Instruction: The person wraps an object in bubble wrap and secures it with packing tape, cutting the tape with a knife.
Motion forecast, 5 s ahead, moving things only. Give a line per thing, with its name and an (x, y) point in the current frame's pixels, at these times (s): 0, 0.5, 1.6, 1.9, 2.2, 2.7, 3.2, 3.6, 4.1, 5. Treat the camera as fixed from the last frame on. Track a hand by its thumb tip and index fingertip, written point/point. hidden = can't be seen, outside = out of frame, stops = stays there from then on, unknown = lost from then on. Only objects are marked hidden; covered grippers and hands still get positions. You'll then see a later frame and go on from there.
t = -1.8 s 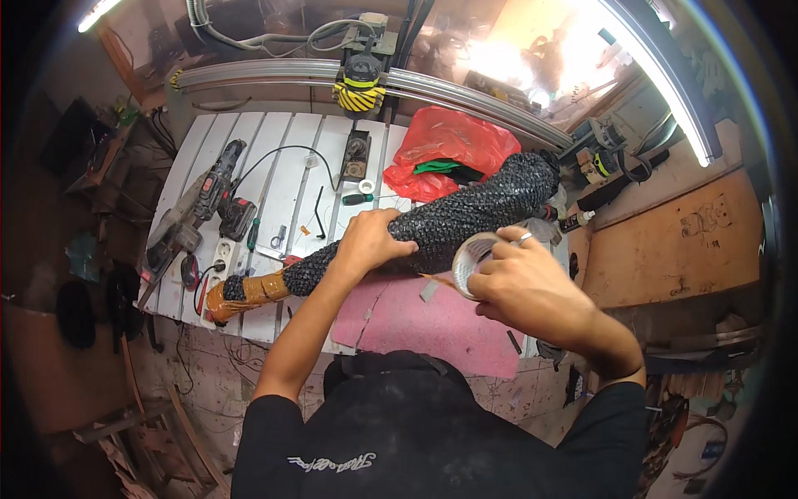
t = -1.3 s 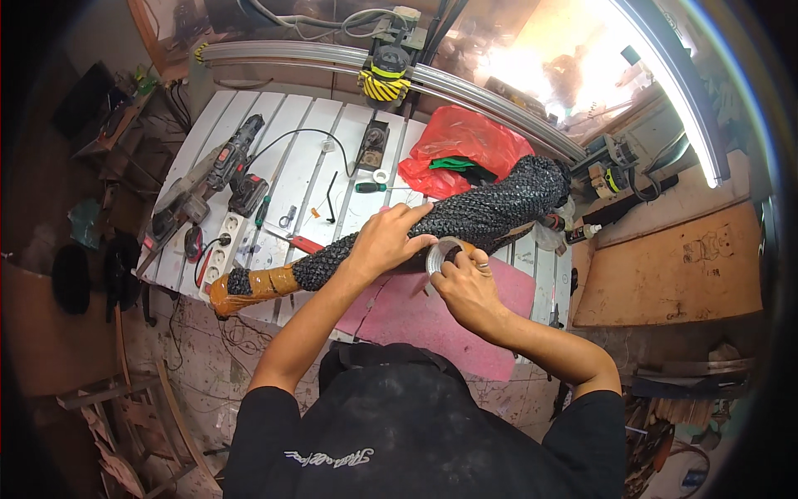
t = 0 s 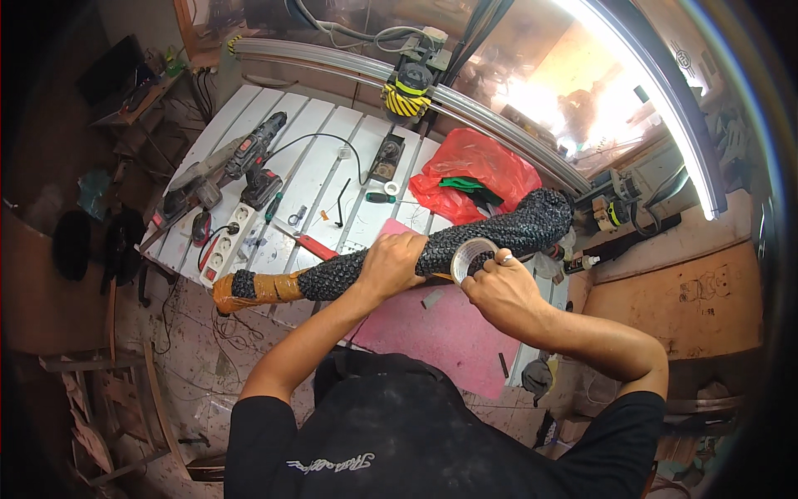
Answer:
long object wrapped in black bubble wrap: (430, 253) (423, 257) (416, 284) (409, 292) (407, 302) (401, 314) (403, 321) (400, 324) (404, 300) (425, 280)
roll of brown packing tape: (474, 261) (456, 240) (436, 266) (436, 275) (444, 293) (426, 295) (435, 293) stops
left hand: (428, 275)/(424, 242) (406, 268)/(415, 251) (400, 316)/(422, 298) (393, 329)/(417, 306) (385, 349)/(409, 319) (380, 357)/(401, 337) (371, 366)/(392, 336) (373, 366)/(391, 340) (374, 349)/(394, 330) (371, 342)/(378, 326)
right hand: (481, 291)/(479, 287) (468, 264)/(475, 263) (445, 292)/(451, 270) (440, 300)/(442, 276) (443, 315)/(446, 289) (422, 322)/(415, 294) (433, 285)/(427, 271) (423, 292)/(434, 290) (440, 277)/(448, 271) (438, 272)/(459, 253)

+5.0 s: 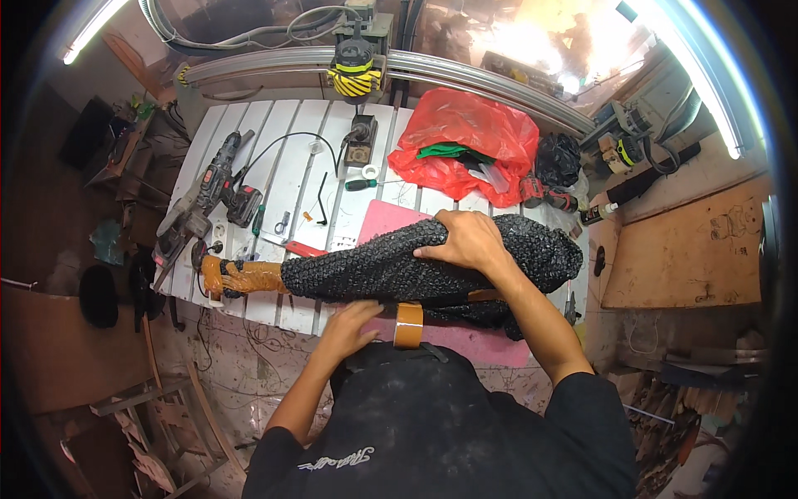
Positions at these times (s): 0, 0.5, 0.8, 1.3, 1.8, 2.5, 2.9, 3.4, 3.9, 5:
long object wrapped in black bubble wrap: (411, 266) (411, 264) (413, 273) (413, 277) (406, 303) (393, 315) (389, 311) (388, 319) (398, 319) (385, 333)
roll of brown packing tape: (409, 326) (409, 326) (403, 333) (416, 330) (414, 351) (407, 328) (414, 274) (411, 304) (411, 282) (389, 296)
left hand: (374, 335)/(379, 317) (379, 288)/(379, 266) (379, 289)/(376, 273) (385, 292)/(389, 282) (381, 318)/(393, 307) (393, 321)/(393, 319) (396, 321)/(399, 312) (393, 330)/(395, 319) (387, 324)/(391, 315) (395, 356)/(400, 331)
right hand: (422, 256)/(445, 228) (424, 303)/(442, 284) (402, 337)/(413, 337) (416, 332)/(413, 326) (414, 347)/(412, 349) (408, 356)/(407, 342) (408, 281)/(410, 271) (428, 315)/(409, 301) (424, 293)/(401, 282) (401, 304)/(401, 290)

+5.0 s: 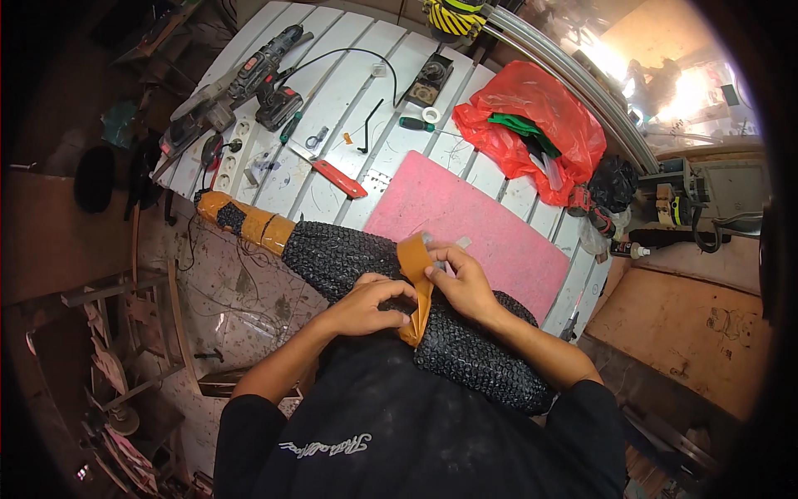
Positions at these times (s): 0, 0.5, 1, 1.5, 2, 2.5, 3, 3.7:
long object wrapped in black bubble wrap: (399, 293) (402, 292) (373, 261) (402, 278) (409, 295) (410, 300) (408, 301) (404, 297)
roll of brown packing tape: (415, 254) (428, 239) (383, 302) (459, 222) (441, 238) (430, 243) (429, 248) (437, 243)
left hand: (402, 322)/(415, 296) (404, 332)/(411, 295) (414, 318)/(421, 295) (422, 323)/(415, 320) (412, 314)/(419, 286) (403, 340)/(435, 293) (402, 338)/(423, 274) (403, 343)/(419, 268)
right hand: (427, 269)/(429, 252) (431, 244)/(430, 233) (391, 352)/(414, 325) (461, 232)/(466, 209) (443, 258)/(451, 236) (426, 268)/(430, 243) (432, 274)/(426, 258) (434, 264)/(434, 261)

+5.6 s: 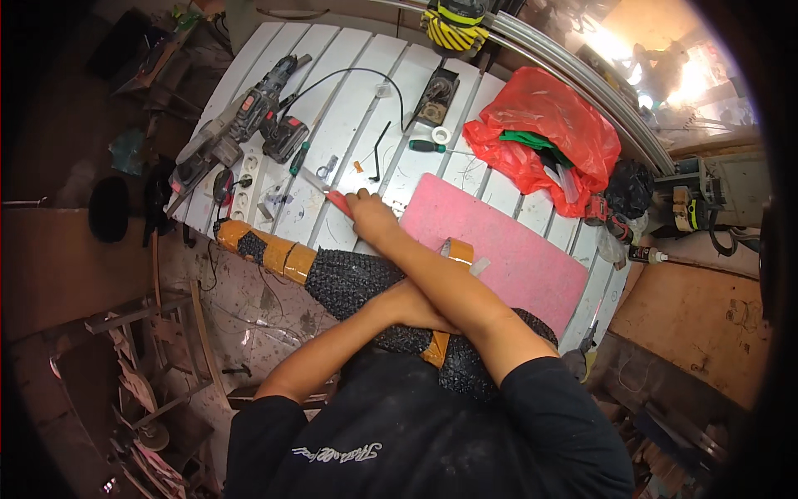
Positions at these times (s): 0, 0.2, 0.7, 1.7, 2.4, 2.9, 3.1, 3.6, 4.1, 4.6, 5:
roll of brown packing tape: (458, 254) (446, 266) (458, 262) (432, 211) (426, 190) (435, 188) (446, 197) (467, 209) (470, 219) (476, 209) (397, 227)
red utility knife: (334, 197) (387, 189) (489, 294) (502, 292) stops
left hand: (459, 326)/(460, 293) (433, 283)/(428, 274) (464, 273)/(466, 264) (428, 199)/(432, 200) (410, 178)/(423, 177) (432, 184)/(434, 184) (448, 199)/(445, 199) (323, 276)/(314, 251) (360, 302)/(371, 273) (358, 294)/(365, 285) (371, 303)/(347, 251)
right hand: (348, 221)/(354, 209) (408, 209)/(405, 203) (497, 310)/(492, 294) (450, 285)/(444, 275) (450, 200)/(445, 205) (464, 205)/(458, 212) (470, 215)/(468, 223) (485, 226)/(503, 217) (422, 375)/(430, 322) (468, 210)/(488, 188) (422, 206)/(421, 223)

